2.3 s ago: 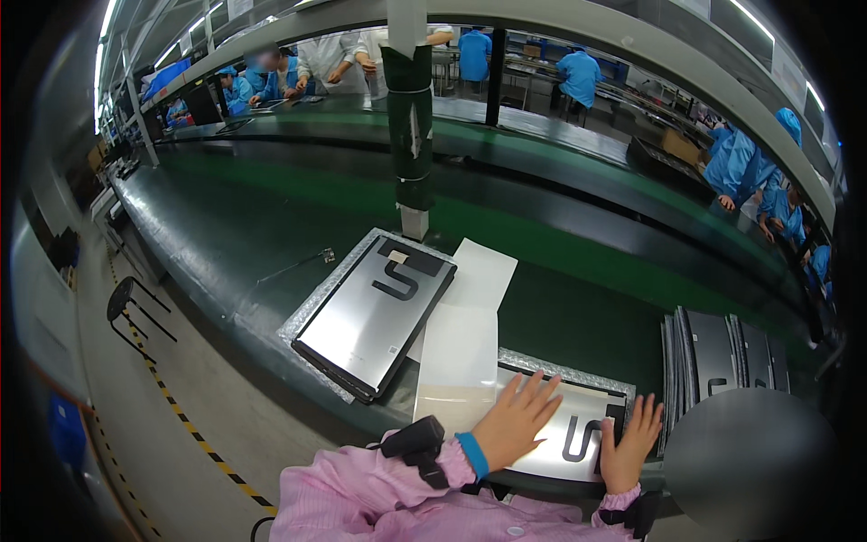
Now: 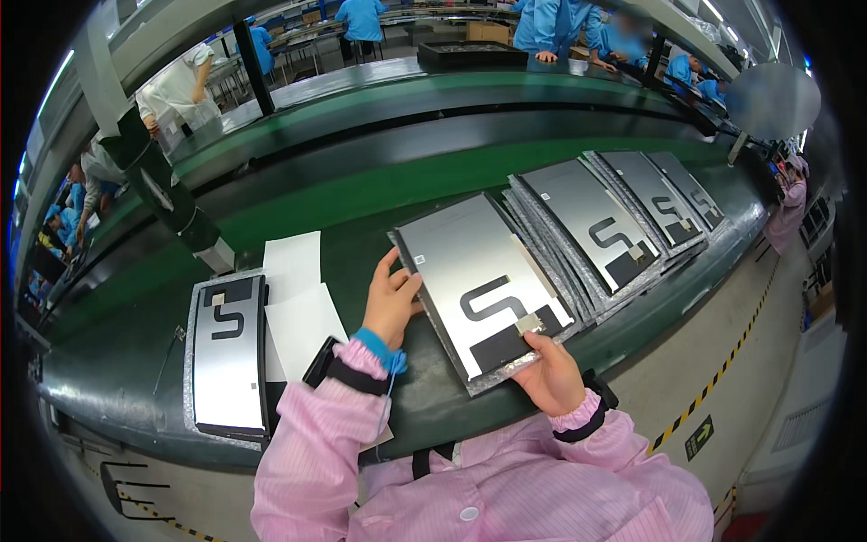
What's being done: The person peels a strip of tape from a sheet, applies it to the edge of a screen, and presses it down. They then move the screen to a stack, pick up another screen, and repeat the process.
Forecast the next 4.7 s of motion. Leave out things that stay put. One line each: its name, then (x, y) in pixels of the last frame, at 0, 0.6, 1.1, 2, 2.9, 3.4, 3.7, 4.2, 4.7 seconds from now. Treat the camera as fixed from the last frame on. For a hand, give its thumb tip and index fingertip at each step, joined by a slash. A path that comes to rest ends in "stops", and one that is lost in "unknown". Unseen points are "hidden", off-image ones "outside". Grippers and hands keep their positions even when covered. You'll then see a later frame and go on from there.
silver screen panel with bubble wrap: (481, 287) (484, 282) (475, 270) stops
white backing sheet with tape strips: (312, 339) (312, 339) (356, 374) (362, 372) (365, 317) (380, 305) (379, 298) (251, 295) (233, 310)
silver screen panel with bubble wrap: (229, 352) (229, 352) (229, 352) (229, 352) (229, 352) (229, 352) (229, 352) (229, 352) (211, 372)
left hand: (419, 274)/(401, 250) (460, 313)/(438, 265) (401, 433)/(360, 388) (221, 428)/(184, 430) (390, 484)/(385, 483) (344, 512)/(339, 518) (261, 492)/(261, 501) (271, 449)/(217, 435) (214, 405)/(174, 395)
right hand: (531, 333)/(510, 315) (530, 350)/(534, 361) (426, 390)/(426, 360) (421, 392)/(411, 354) (434, 323)/(429, 312) (439, 311)/(435, 307) (405, 318)/(391, 313) (257, 258)/(266, 259) (253, 276)/(260, 281)

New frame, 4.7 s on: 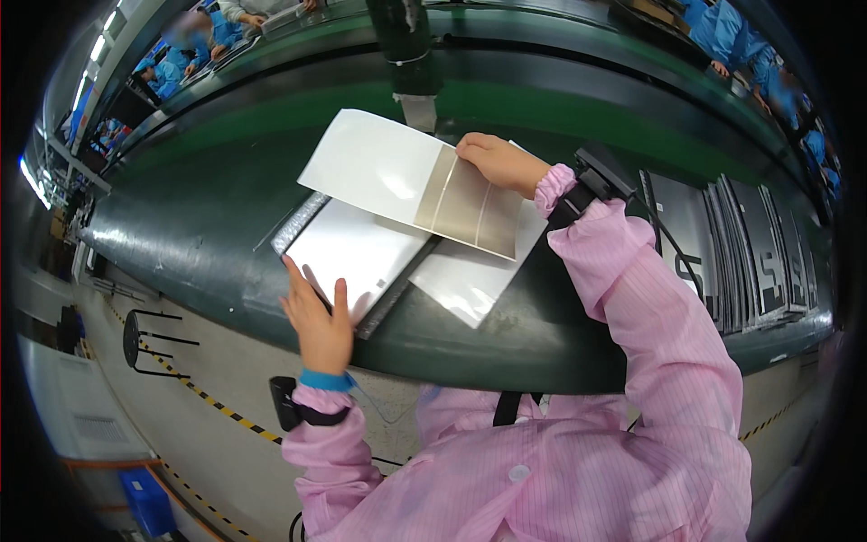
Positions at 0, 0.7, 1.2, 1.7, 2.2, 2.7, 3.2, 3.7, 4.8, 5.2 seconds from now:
white backing sheet with tape strips: (413, 179) (555, 217) (524, 207) (524, 207) (491, 201) (468, 171) (574, 270) (544, 275) (557, 280) (550, 283)
silver screen panel with bubble wrap: (359, 244) (388, 219) (423, 221) (580, 249) (626, 303) (578, 297) (628, 255) stops
left hand: (345, 284)/(287, 260) (395, 278)/(387, 237) (395, 293)/(414, 262) (523, 373)/(525, 345) (439, 216)/(434, 231) (313, 254)/(335, 252) (560, 367)/(581, 337) (541, 342)/(550, 291) (548, 337)/(538, 285) (542, 334)/(532, 292)
right hand: (462, 149)/(458, 158) (585, 239)/(584, 220) (515, 265)/(485, 264) (631, 270)/(605, 259) (680, 332)/(657, 314) (612, 329)/(582, 329) (612, 316)/(590, 302) (586, 335)/(597, 281) (600, 327)/(605, 295) (600, 317)/(605, 288)

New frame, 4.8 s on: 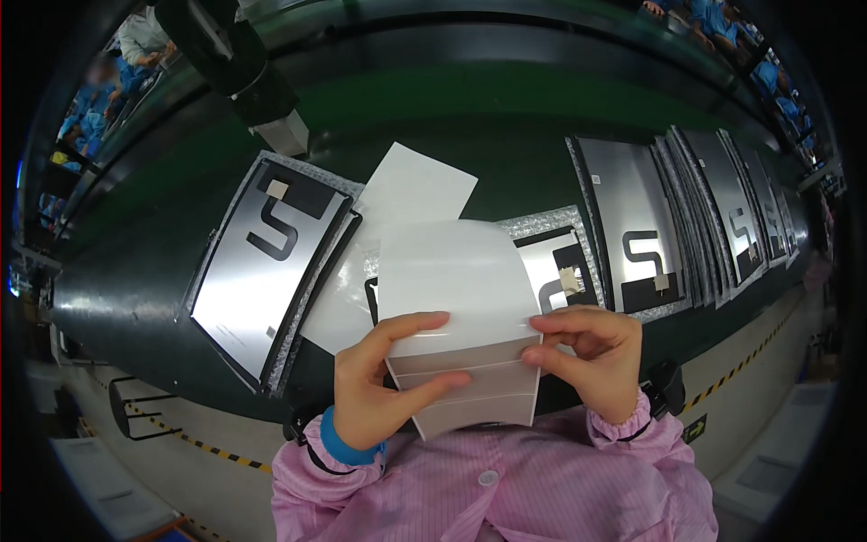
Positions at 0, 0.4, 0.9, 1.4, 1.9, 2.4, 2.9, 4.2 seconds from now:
white backing sheet with tape strips: (458, 318) (449, 324) (443, 319) (442, 313) (457, 301) (451, 309) (412, 314) (266, 253)
beige tape strip: (467, 350) (469, 357) (472, 357) (471, 359) (483, 352) (456, 357) (468, 367) (474, 306)
left hand: (463, 379)/(439, 322) (457, 375)/(432, 334) (462, 381)/(432, 339) (460, 374)/(443, 334) (457, 364)/(445, 321) (424, 366)/(428, 330) (382, 360)/(377, 334) (423, 344)/(417, 320)
right hand: (527, 358)/(529, 319) (525, 348)/(527, 312) (527, 349)/(531, 324) (530, 346)/(538, 330) (533, 348)/(541, 340) (520, 364)/(520, 357) (500, 380)/(492, 375) (551, 310)/(551, 299)

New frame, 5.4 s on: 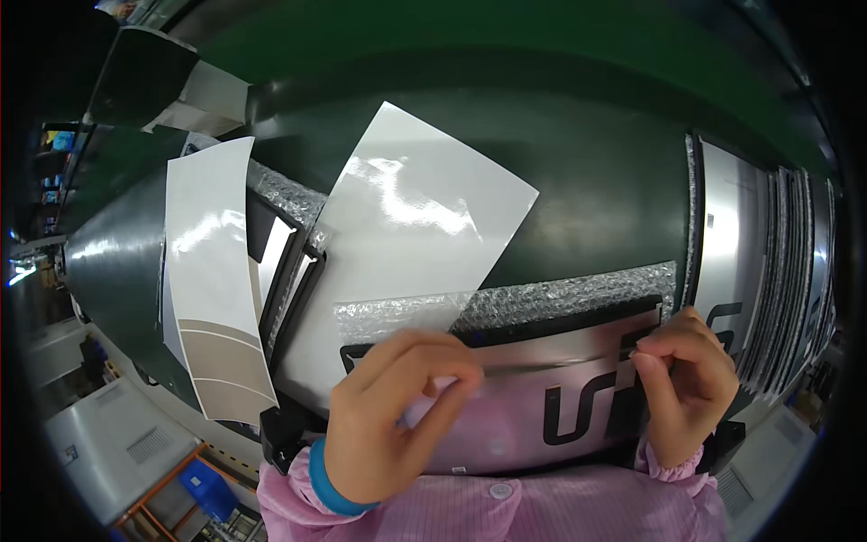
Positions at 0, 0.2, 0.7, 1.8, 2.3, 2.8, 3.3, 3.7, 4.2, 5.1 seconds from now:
beige tape strip: (555, 363) (559, 367) (555, 357) (556, 345) (560, 340) (553, 345) (547, 346) (550, 373) (544, 391) (552, 396)
left hand: (461, 380)/(463, 373) (457, 386)/(463, 379) (466, 380)/(451, 339) (478, 360)/(469, 309) (482, 360)/(484, 313) (476, 355)/(465, 315) (456, 362)/(459, 323) (474, 367)/(486, 333) (473, 362)/(477, 343) (461, 384)/(466, 369)
right hand: (627, 357)/(639, 342) (630, 352)/(645, 342) (629, 347)/(639, 336) (634, 342)/(637, 333) (630, 337)/(637, 321) (627, 339)/(633, 322) (624, 344)/(635, 329) (621, 409)/(639, 398) (591, 447)/(611, 450) (614, 429)/(644, 416)

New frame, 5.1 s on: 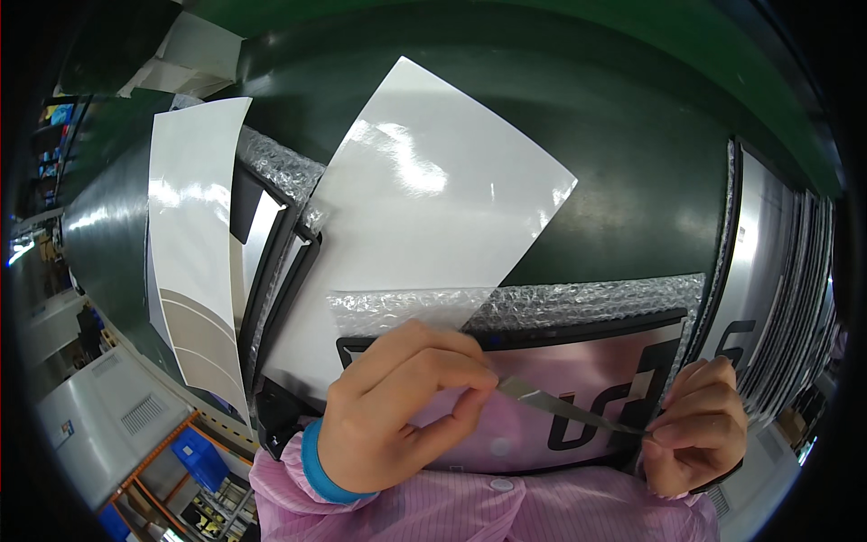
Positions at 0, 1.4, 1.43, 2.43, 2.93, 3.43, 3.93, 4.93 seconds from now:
beige tape strip: (569, 409) (564, 405) (565, 405) (576, 355) (576, 354) (574, 352) (570, 352) (566, 396)
left hand: (471, 386)/(480, 375) (465, 398)/(462, 359) (467, 398)/(462, 360) (488, 369)/(487, 323) (491, 367)/(496, 325) (493, 363)/(497, 314) (498, 414)/(518, 390) (477, 366)/(498, 331)
right hand: (625, 447)/(656, 438) (642, 425)/(666, 418) (643, 423)/(667, 416) (649, 354)/(662, 354) (647, 352)/(659, 351) (641, 353)/(659, 344) (643, 348)/(658, 342) (601, 453)/(624, 449)

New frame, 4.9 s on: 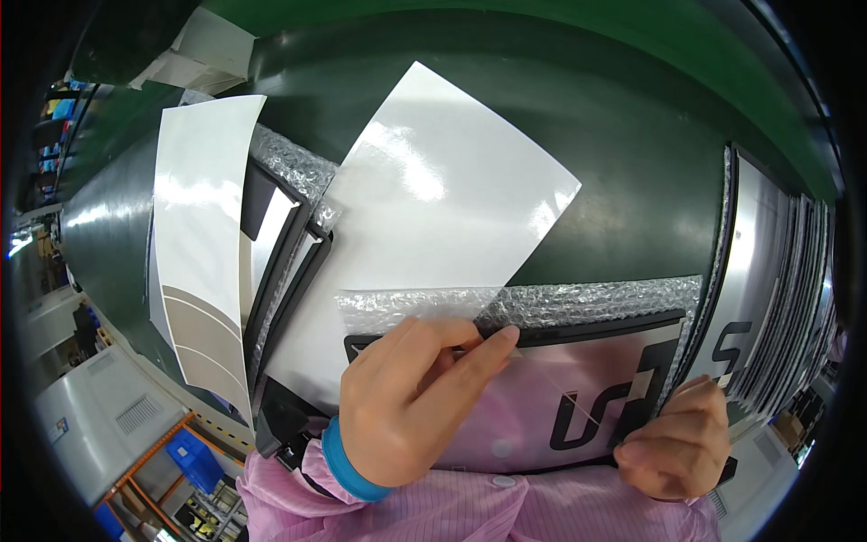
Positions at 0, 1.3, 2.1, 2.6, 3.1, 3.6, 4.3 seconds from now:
beige tape strip: (569, 396) (571, 360) (568, 358) (565, 355) (538, 347) (567, 306) (585, 269)
left hand: (481, 367)/(503, 332) (446, 386)/(502, 373) (441, 374)/(509, 359) (443, 377)/(506, 357) (458, 390)/(515, 357) (457, 393)/(500, 353) (475, 459)/(482, 403)
right hand: (603, 452)/(626, 448) (643, 352)/(656, 349) (639, 348)/(650, 339) (638, 343)/(647, 336) (539, 430)/(592, 346) (612, 368)/(698, 304) (677, 278)/(688, 270)

